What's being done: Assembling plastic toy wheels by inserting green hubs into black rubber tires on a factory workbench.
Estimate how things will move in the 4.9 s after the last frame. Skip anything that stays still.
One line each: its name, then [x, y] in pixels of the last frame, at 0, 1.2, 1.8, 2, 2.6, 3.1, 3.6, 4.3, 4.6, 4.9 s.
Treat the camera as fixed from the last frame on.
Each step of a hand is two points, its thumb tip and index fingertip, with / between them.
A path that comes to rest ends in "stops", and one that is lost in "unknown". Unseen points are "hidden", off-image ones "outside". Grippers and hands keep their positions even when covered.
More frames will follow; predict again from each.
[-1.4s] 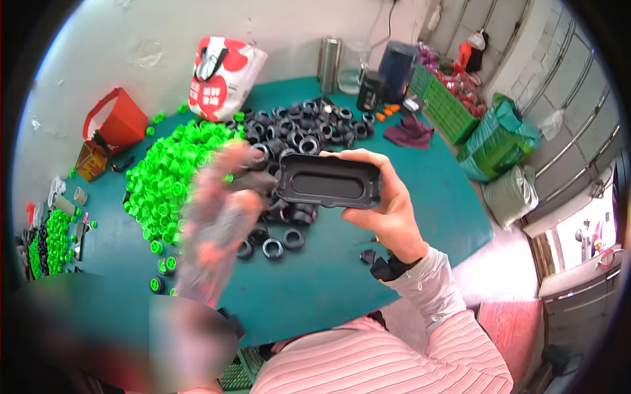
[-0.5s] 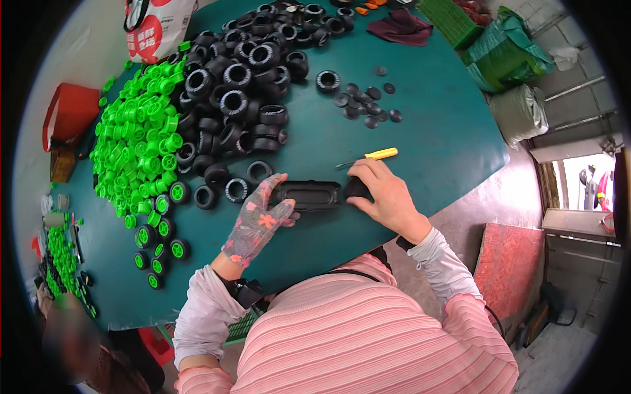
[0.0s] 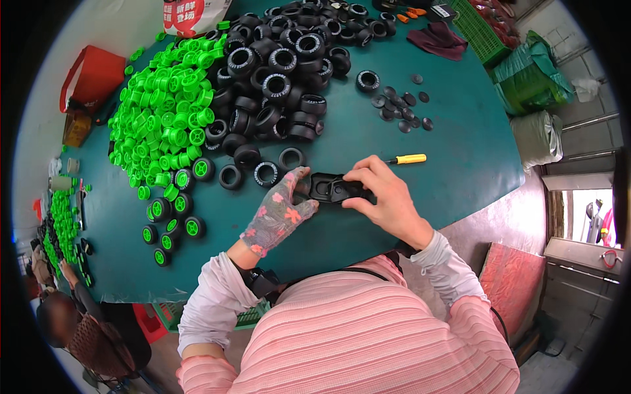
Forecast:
black plastic case: [335, 187] [342, 187] [406, 64] [414, 44] [401, 45] stops
left hand: [317, 206]/[309, 169] [320, 214]/[316, 179] [269, 193]/[283, 186] [268, 162]/[282, 164] [217, 117]/[243, 113] unknown
right hand: [347, 208]/[349, 177] [367, 208]/[369, 188] [430, 66]/[436, 39] [425, 36]/[433, 20] outside [374, 277]/[326, 258] [269, 215]/[257, 219] [297, 69]/[266, 69] [303, 62]/[271, 56] [295, 64]/[266, 66]

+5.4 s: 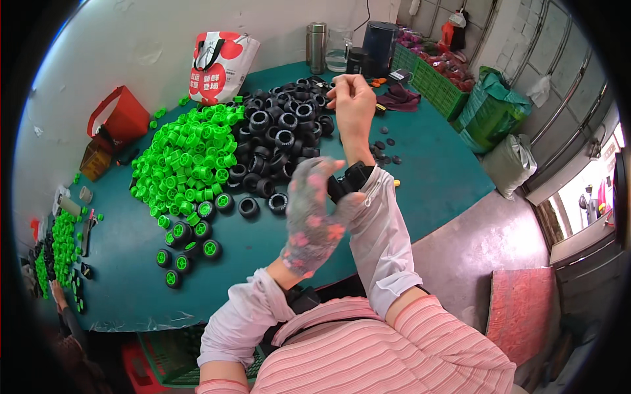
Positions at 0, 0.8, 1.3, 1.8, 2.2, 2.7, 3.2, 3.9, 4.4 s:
left hand: [362, 201]/[334, 164] [322, 163]/[325, 155] [344, 214]/[337, 203] [336, 195]/[338, 185] [327, 210]/[324, 195] [327, 208]/[325, 193] [311, 198]/[307, 187] [299, 184]/[296, 178] [267, 164]/[272, 159]
right hand: [340, 76]/[335, 80] [340, 94]/[332, 95] [340, 119]/[332, 119] [324, 120]/[317, 123] [339, 106]/[336, 103] [334, 108]/[332, 104] [315, 114]/[312, 112] [307, 110]/[303, 108] [301, 110]/[295, 109]

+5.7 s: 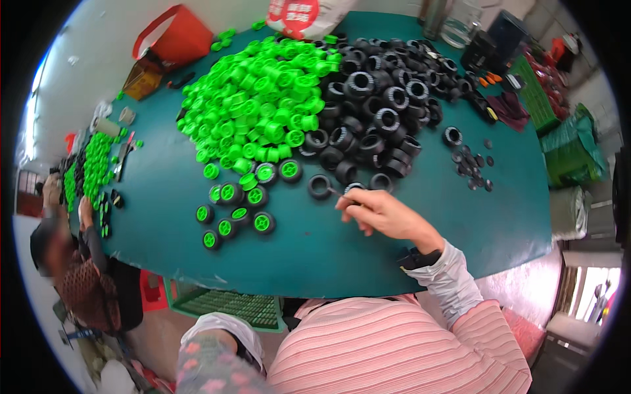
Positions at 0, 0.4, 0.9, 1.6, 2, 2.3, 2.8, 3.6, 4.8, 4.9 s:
yellow-handled screwdriver: hidden hidden [268, 228] [214, 272] [258, 249] [302, 220] [237, 171] hidden hidden hidden
black wheel with green hub: [204, 214] [204, 214] [194, 222] [161, 279] hidden hidden hidden hidden hidden hidden
black wheel with green hub: [226, 229] [226, 229] [224, 235] [178, 277] hidden hidden hidden hidden hidden hidden
black wheel with green hub: [263, 223] [263, 223] [248, 235] [191, 274] hidden hidden hidden hidden hidden hidden
black wheel with green hub: [240, 215] [240, 215] [209, 214] [193, 231] stops
black wheel with green hub: [230, 193] [230, 193] [230, 193] [230, 193] [230, 193] [223, 203] [213, 206] [196, 212] stops
black wheel with green hub: [256, 196] [256, 196] [256, 196] [256, 196] [256, 196] [256, 196] [256, 196] [256, 196] [243, 194] [241, 196]
black wheel with green hub: [265, 173] [265, 173] [265, 173] [265, 173] [265, 173] [265, 173] [262, 169] [257, 163] [278, 175] [277, 176]
black wheel with green hub: [290, 170] [290, 170] [290, 170] [290, 170] [290, 170] [290, 170] [290, 170] hidden [286, 190] [286, 192]
green plastic hub: [248, 181] [248, 181] [248, 181] [248, 181] [248, 181] [248, 181] [242, 179] [270, 155] [262, 174] [262, 174]
left hand: outside [212, 253]/[178, 220] [192, 244]/[184, 231] [158, 286]/[148, 278] [163, 258]/[146, 242] [198, 223]/[186, 200] [210, 206]/[194, 178] [241, 191]/[227, 156] [236, 203]/[235, 170] [235, 205]/[233, 172]
right hand: [349, 210]/[342, 210] [281, 199]/[278, 200] [218, 241]/[219, 227] [171, 288]/[172, 278] [192, 272]/[197, 270] [225, 237]/[229, 234] [208, 186]/[208, 165] [233, 159]/[232, 142] [250, 200]/[248, 173] [248, 202]/[246, 175]

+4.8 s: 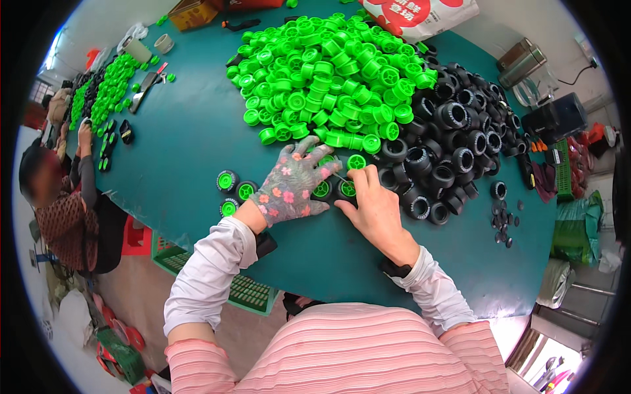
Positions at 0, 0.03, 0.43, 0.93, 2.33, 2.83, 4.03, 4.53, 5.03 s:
yellow-handled screwdriver: hidden hidden hidden [237, 239] [280, 270] [313, 264] [405, 249] [410, 272] [415, 294]
green plastic hub: hidden hidden [372, 208] [372, 208] [372, 208] [372, 208] [389, 217] [407, 239] [398, 243]
black rubber tire: hidden hidden hidden hidden hidden hidden hidden [414, 245] [388, 272]
black wheel with green hub: [246, 191] [246, 191] [212, 219] [180, 249] hidden hidden hidden hidden hidden
black wheel with green hub: [321, 188] [320, 190] [269, 212] [269, 212] hidden hidden hidden hidden hidden
black wheel with green hub: [328, 163] [327, 163] [278, 166] [278, 166] hidden hidden hidden hidden hidden
black wheel with green hub: [347, 188] [346, 190] [319, 209] [280, 219] hidden hidden hidden hidden hidden
left hand: [323, 203]/[338, 164] [321, 205]/[335, 166] [259, 238]/[252, 197] [179, 274]/[178, 262] [207, 276]/[189, 259] [194, 222]/[180, 202] [324, 244]/[328, 234] [415, 255]/[417, 244] [378, 281]/[388, 247]
right hand: [343, 205]/[355, 175] [340, 206]/[352, 175] [292, 235]/[296, 196] [236, 261]/[232, 220] [267, 276]/[266, 260] [295, 268]/[298, 254] [406, 254]/[415, 246] [433, 284]/[439, 273] [402, 299]/[416, 284]

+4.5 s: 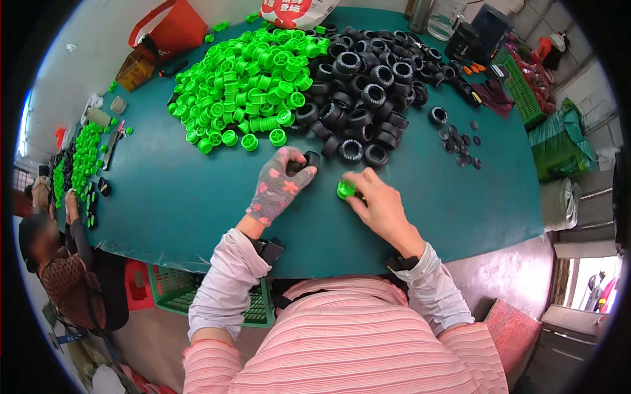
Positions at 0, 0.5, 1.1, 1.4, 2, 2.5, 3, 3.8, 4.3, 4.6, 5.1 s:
black plastic case: [467, 93] [467, 93] [467, 93] [467, 93] [467, 93] [467, 93] [467, 93] [467, 93] [460, 85] [450, 96] [450, 96]
yellow-handled screwdriver: [315, 192] [330, 214] [256, 177] [290, 170] [369, 132] [352, 118] [378, 104] [455, 78] [480, 71] [475, 72] [351, 133]
green plastic hub: [346, 189] [329, 207] [267, 171] [295, 161] [349, 136] [334, 127] [342, 121] [334, 117] [350, 110] [344, 119] [329, 144]
black rubber tire: [304, 163] [280, 192] [232, 170] [268, 160] [328, 126] [312, 111] [335, 102] [351, 101] [371, 83] [362, 93] [326, 127]
left hand: [311, 173]/[306, 160] [264, 197]/[275, 170] [224, 172]/[233, 155] [258, 159]/[267, 146] [315, 113]/[336, 120] [292, 100]/[318, 104] [316, 87]/[338, 94] [346, 91]/[353, 94] [371, 79]/[372, 83] [362, 90]/[365, 92] [329, 128]/[333, 121]
right hand: [350, 199]/[347, 183] [318, 224]/[325, 203] [240, 183]/[249, 167] [272, 170]/[278, 154] [347, 135]/[350, 120] [329, 123]/[336, 107] [355, 107]/[360, 87] [439, 69]/[443, 64] [470, 72]/[479, 71] [458, 69]/[471, 67] [334, 137]/[333, 118]

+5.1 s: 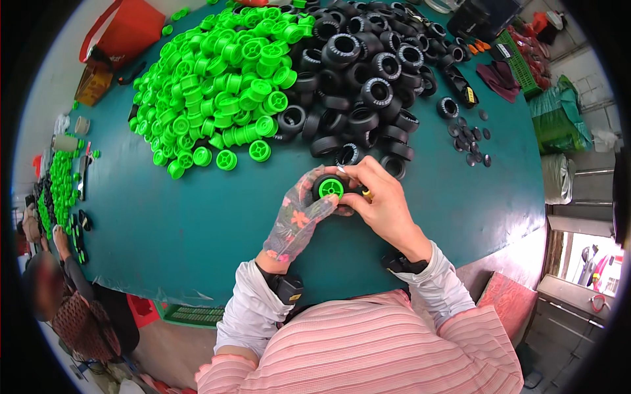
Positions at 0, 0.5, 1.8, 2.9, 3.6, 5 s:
yellow-handled screwdriver: [367, 193] [381, 209] [378, 202] [379, 211] [387, 216] [384, 212]
green plastic hub: [330, 189] [323, 204] [348, 207] [348, 213] [353, 214] [354, 213]
black rubber tire: [329, 185] [323, 198] [348, 200] [348, 206] [355, 209] [354, 206]
left hand: [337, 195]/[338, 170] [333, 203]/[333, 182] [346, 207]/[345, 193] [343, 212]/[340, 195] [354, 213]/[350, 192] [349, 214]/[343, 193]
right hand: [342, 198]/[338, 170] [358, 210]/[357, 190] [350, 202]/[357, 196] [353, 212]/[361, 198] [359, 216]/[364, 202] [359, 212]/[366, 204]

